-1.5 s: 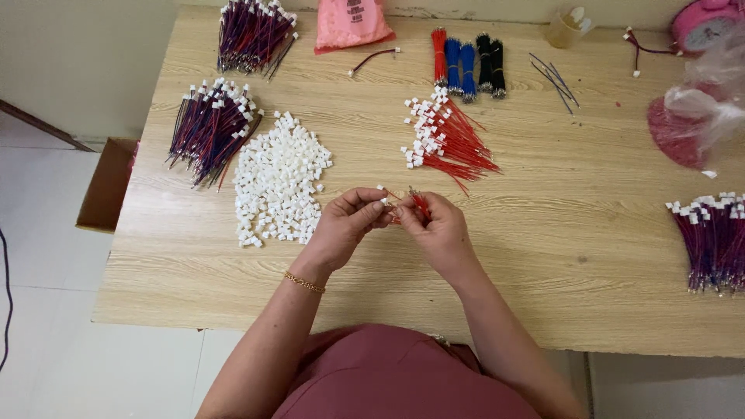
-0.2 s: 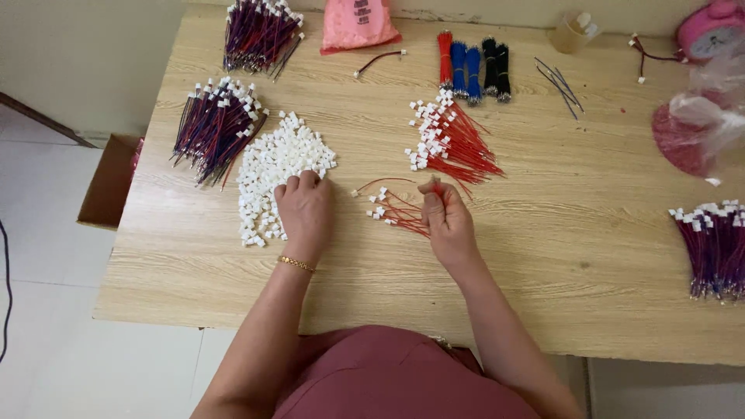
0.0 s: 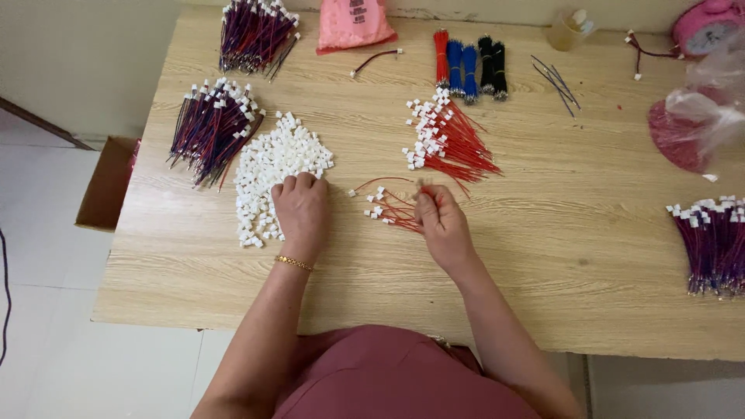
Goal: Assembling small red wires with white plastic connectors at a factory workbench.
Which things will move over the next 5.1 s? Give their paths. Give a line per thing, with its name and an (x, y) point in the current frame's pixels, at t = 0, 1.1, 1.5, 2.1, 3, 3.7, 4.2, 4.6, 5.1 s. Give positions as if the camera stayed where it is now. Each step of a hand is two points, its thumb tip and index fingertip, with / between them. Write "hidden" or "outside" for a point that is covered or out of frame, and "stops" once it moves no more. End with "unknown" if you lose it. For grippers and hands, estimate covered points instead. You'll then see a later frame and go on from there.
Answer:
bunch of red wires: (424, 196) (409, 205) (418, 207) (412, 208) (407, 210) (448, 194) (462, 188) (458, 187) (424, 211)
small batch of red wires with white connectors: (395, 209) (395, 209) (395, 209) (395, 209) (395, 209) (395, 209) (411, 216) (436, 176) (410, 181)
left hand: (320, 191)/(322, 192) (389, 202)/(389, 198) (377, 192)/(379, 196) (379, 193)/(386, 190) (392, 204)/(391, 201) (354, 189)/(354, 187) (407, 233)/(410, 201) (425, 180)/(428, 168) (382, 215)/(397, 207)
right hand: (424, 194)/(417, 198) (396, 205)/(396, 207) (401, 209)/(403, 210) (397, 212)/(404, 214) (396, 211)/(400, 214) (439, 193)/(430, 197) (457, 189)/(450, 194) (451, 192)/(444, 192) (387, 242)/(384, 245)

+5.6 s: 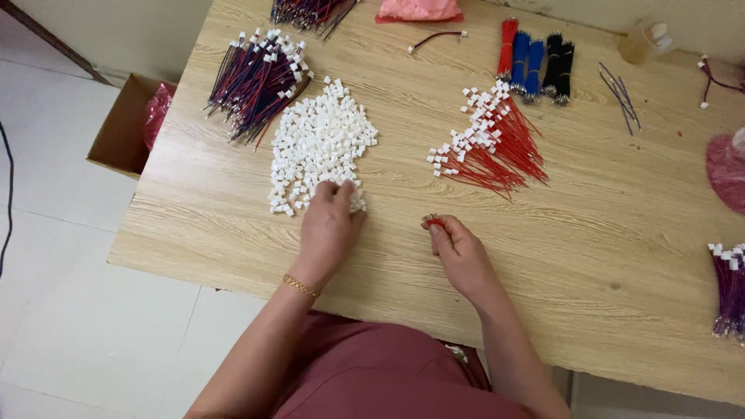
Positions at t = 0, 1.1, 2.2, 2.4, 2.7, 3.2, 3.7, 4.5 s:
bunch of red wires: (434, 223) (446, 217) (449, 221) (446, 222) (444, 223) (438, 224) (435, 229) (463, 208)
left hand: (362, 218)/(351, 188) (419, 215)/(424, 205) (406, 212)/(409, 195) (405, 211)/(407, 194) (407, 212)/(409, 196) (408, 212)/(407, 199) (413, 220)/(413, 212) (390, 192)/(386, 188)
right hand: (435, 226)/(425, 228) (442, 219)/(436, 222) (432, 221)/(432, 220) (428, 222)/(430, 219) (426, 221)/(430, 221) (428, 223)/(434, 221) (422, 227)/(428, 226) (457, 210)/(448, 208)

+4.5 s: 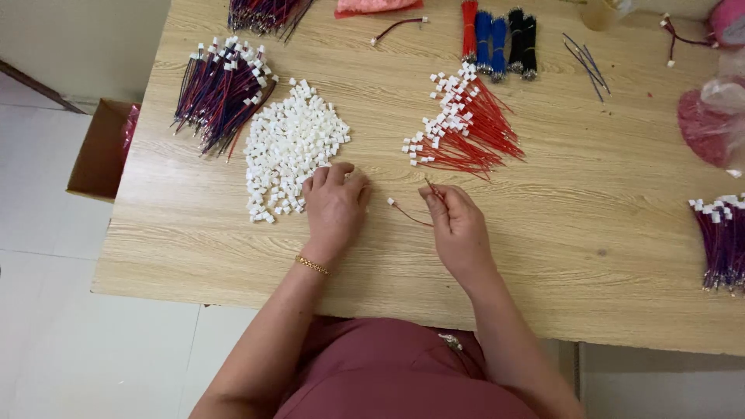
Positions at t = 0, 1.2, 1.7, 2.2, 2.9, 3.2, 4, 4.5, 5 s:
bunch of red wires: (436, 194) (414, 211) (427, 210) (426, 212) (421, 216) (419, 217) (418, 213) (459, 200) (433, 210)
left hand: (367, 187)/(363, 183) (396, 205)/(397, 198) (388, 207)/(393, 194) (388, 207)/(393, 199) (392, 208)/(394, 201) (394, 208)/(397, 202) (397, 211)/(399, 205) (363, 199)/(362, 193) (353, 198)/(353, 195)
right hand: (431, 197)/(423, 196) (407, 214)/(405, 217) (409, 211)/(409, 210) (410, 213)/(413, 213) (407, 215)/(411, 216) (408, 216)/(410, 216) (411, 215)/(411, 214) (450, 197)/(445, 191) (417, 211)/(416, 212)

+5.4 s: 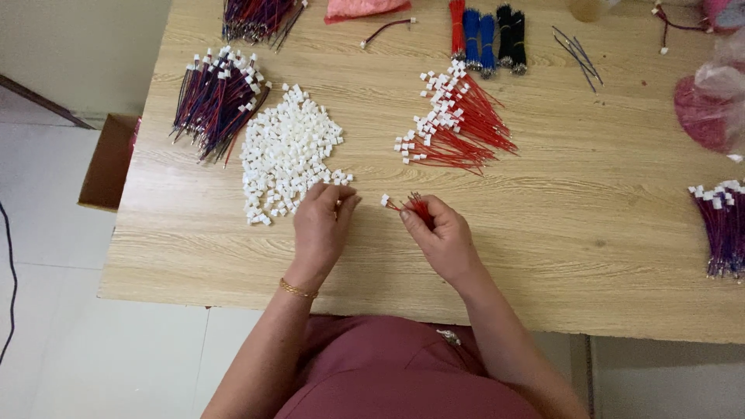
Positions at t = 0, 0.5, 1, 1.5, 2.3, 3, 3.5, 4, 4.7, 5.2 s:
bunch of red wires: (419, 208) (420, 210) (419, 212) (418, 213) (413, 215) (437, 191) (411, 203) (408, 204) (424, 208) (422, 212)
left hand: (356, 196)/(351, 193) (379, 197)/(391, 196) (374, 195)/(384, 194) (378, 199)/(387, 198) (391, 206)/(393, 201) (354, 177)/(348, 174) (397, 203)/(402, 194) (393, 202)/(397, 195) (379, 193)/(387, 191) (384, 194)/(389, 196)
right hand: (406, 211)/(405, 210) (400, 213)/(402, 211) (401, 213)/(405, 213) (404, 211)/(405, 215) (401, 214)/(405, 222) (432, 195)/(426, 192) (408, 204)/(403, 210) (407, 205)/(405, 208) (410, 208)/(410, 208) (409, 210)/(412, 209)

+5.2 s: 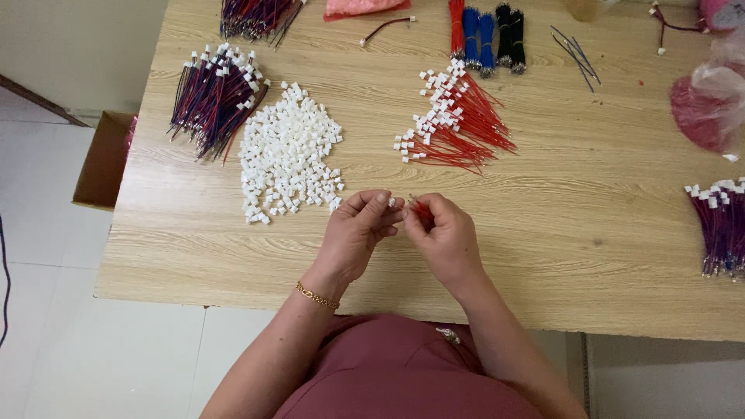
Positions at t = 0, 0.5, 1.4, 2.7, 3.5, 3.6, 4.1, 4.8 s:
bunch of red wires: (421, 212) (412, 216) (431, 197) (415, 208) (421, 210) (421, 210) (418, 210) (414, 211)
white plastic connector: (391, 201) (387, 194) (381, 181) stops
left hand: (384, 194)/(389, 196) (387, 201)/(389, 202) (341, 191)/(341, 187) (393, 206)/(394, 202) (386, 203)/(391, 193) (388, 204)/(391, 194) (389, 206)/(392, 196) (387, 210)/(390, 201)
right hand: (409, 210)/(411, 209) (404, 217)/(407, 215) (422, 198)/(417, 197) (404, 211)/(403, 206) (407, 214)/(407, 211) (407, 212)/(407, 211) (404, 213)/(408, 216) (400, 211)/(402, 216)

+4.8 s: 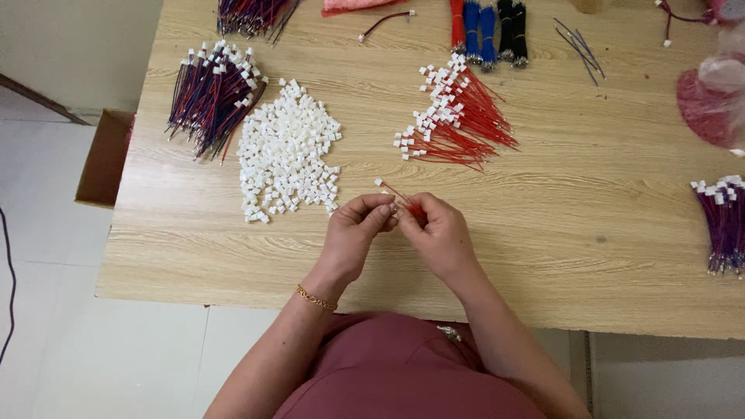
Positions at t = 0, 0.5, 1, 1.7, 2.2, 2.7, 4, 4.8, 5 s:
bunch of red wires: (414, 209) (409, 201) (429, 193) (411, 207) (419, 207) (420, 207) (428, 191) (417, 200) (425, 194)
white plastic connector: hidden hidden hidden (372, 208) (386, 202) (387, 203) hidden hidden hidden
left hand: (387, 208)/(391, 199) (376, 205)/(377, 184) (346, 220)/(341, 204) (378, 215)/(375, 206) (383, 206)/(384, 196) (385, 206)/(388, 196) (339, 168)/(336, 168) (394, 194)/(394, 189) (393, 193)/(395, 190)
right hand: (401, 209)/(403, 215) (403, 204)/(403, 206) (420, 193)/(412, 191) (398, 210)/(395, 205) (401, 208)/(401, 203) (406, 211)/(405, 210) (428, 197)/(424, 185) (405, 200)/(405, 198) (408, 196)/(409, 191)

